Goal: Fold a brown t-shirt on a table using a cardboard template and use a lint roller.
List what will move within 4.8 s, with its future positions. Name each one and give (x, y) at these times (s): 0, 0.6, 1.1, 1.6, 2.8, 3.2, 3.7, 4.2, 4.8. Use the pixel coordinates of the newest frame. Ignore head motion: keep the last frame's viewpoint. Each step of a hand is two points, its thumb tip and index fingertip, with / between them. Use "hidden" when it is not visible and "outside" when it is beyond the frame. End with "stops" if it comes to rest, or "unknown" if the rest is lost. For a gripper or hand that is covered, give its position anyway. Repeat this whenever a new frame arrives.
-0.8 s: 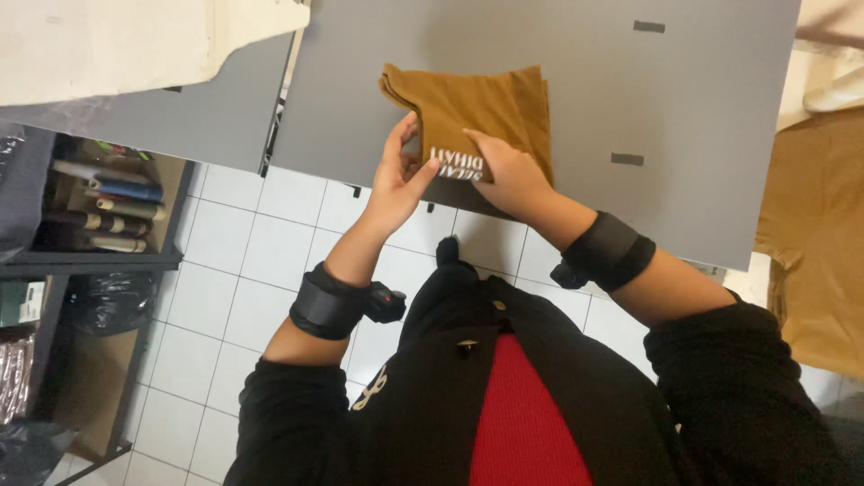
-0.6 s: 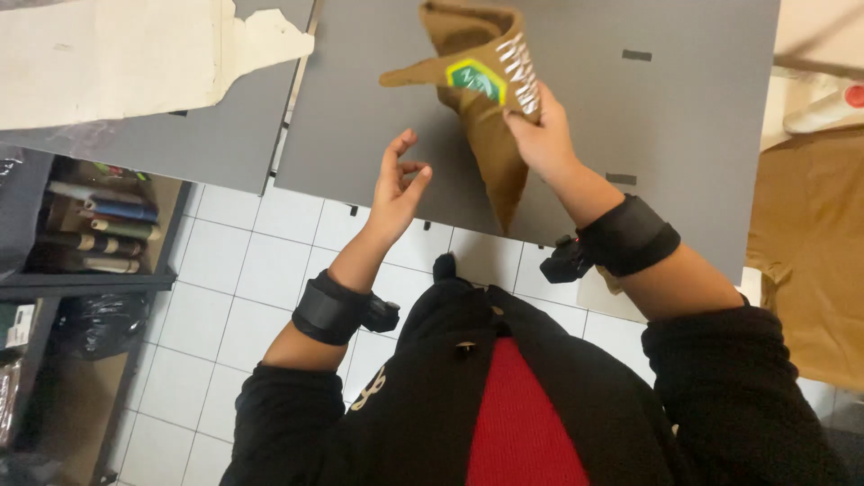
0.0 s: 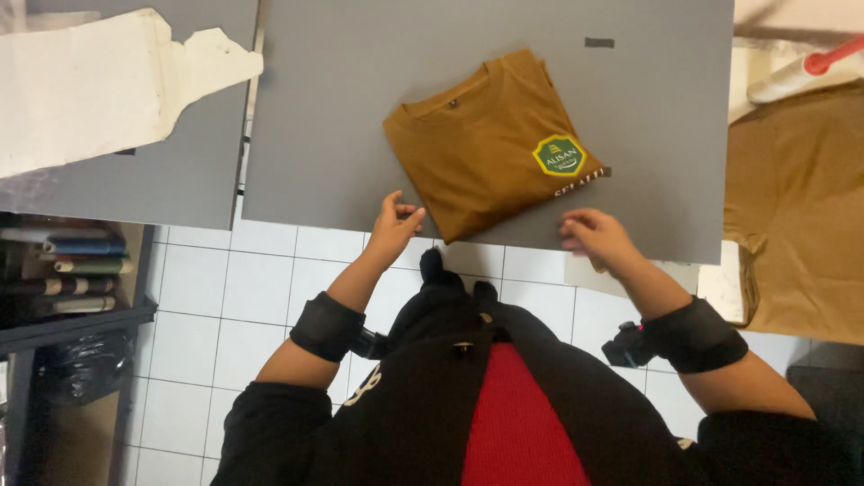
folded brown t-shirt with green logo: (489, 146) (476, 151) (493, 186) (501, 189) (507, 174) (496, 169) (495, 137) (493, 144) (493, 144)
left hand: (421, 211)/(399, 193) (422, 215)/(406, 193) (418, 226)/(407, 205) (431, 173)/(429, 141) (443, 147)/(434, 107) (458, 222)/(480, 194) (439, 195)/(460, 166) (475, 200)/(473, 156) (427, 195)/(418, 159)
right hand: (569, 223)/(564, 218) (570, 183)/(576, 185) (566, 250)/(578, 250) (569, 184)/(582, 182) (585, 163)/(583, 138) (519, 233)/(493, 196) (530, 214)/(483, 170) (492, 222)/(511, 170) (544, 204)/(556, 172)

